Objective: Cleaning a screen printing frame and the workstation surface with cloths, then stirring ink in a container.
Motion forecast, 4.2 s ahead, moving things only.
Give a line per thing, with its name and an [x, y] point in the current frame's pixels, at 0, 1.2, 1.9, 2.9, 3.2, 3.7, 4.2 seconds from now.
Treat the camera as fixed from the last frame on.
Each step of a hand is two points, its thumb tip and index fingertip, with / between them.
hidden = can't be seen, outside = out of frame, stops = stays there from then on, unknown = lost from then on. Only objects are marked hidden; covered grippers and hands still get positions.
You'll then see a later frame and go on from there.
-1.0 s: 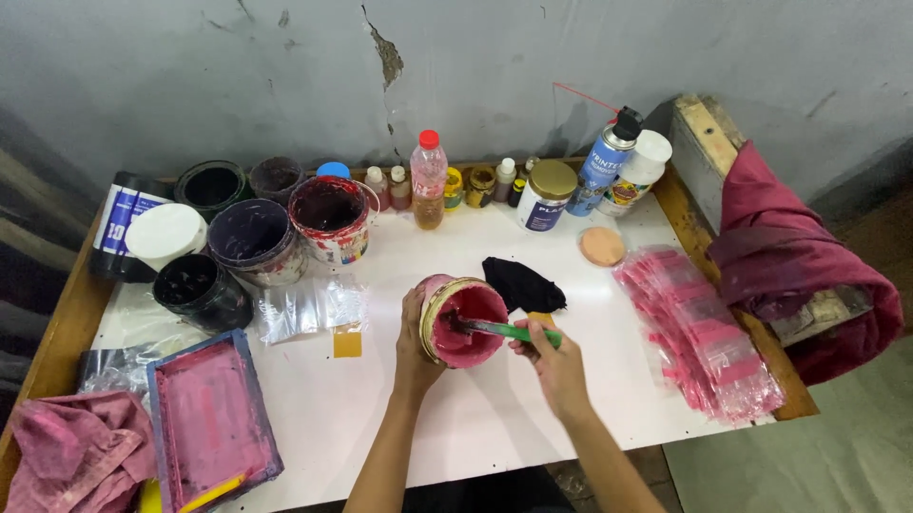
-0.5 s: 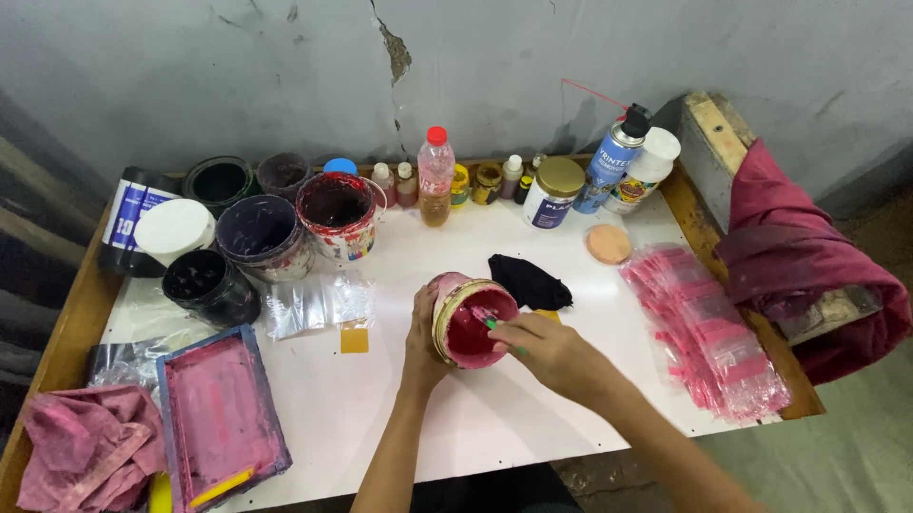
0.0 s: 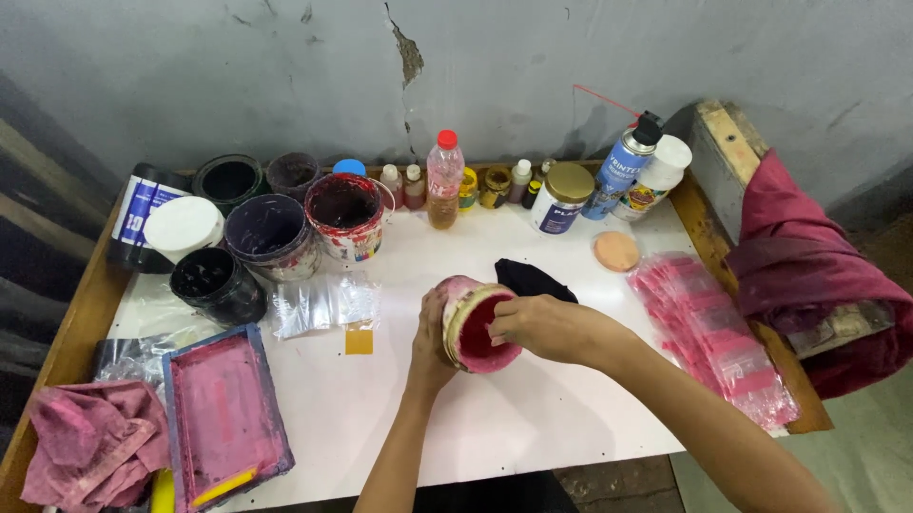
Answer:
green-handled stirring tool: [492, 329] [526, 369] [531, 368] [521, 342] [517, 349] [506, 349] [519, 319]
right hand: [503, 332]/[503, 337] [544, 376]/[533, 365] [542, 386]/[539, 370] [535, 359]/[535, 339] [517, 356]/[516, 341] [506, 361]/[502, 344] [551, 340]/[534, 335]

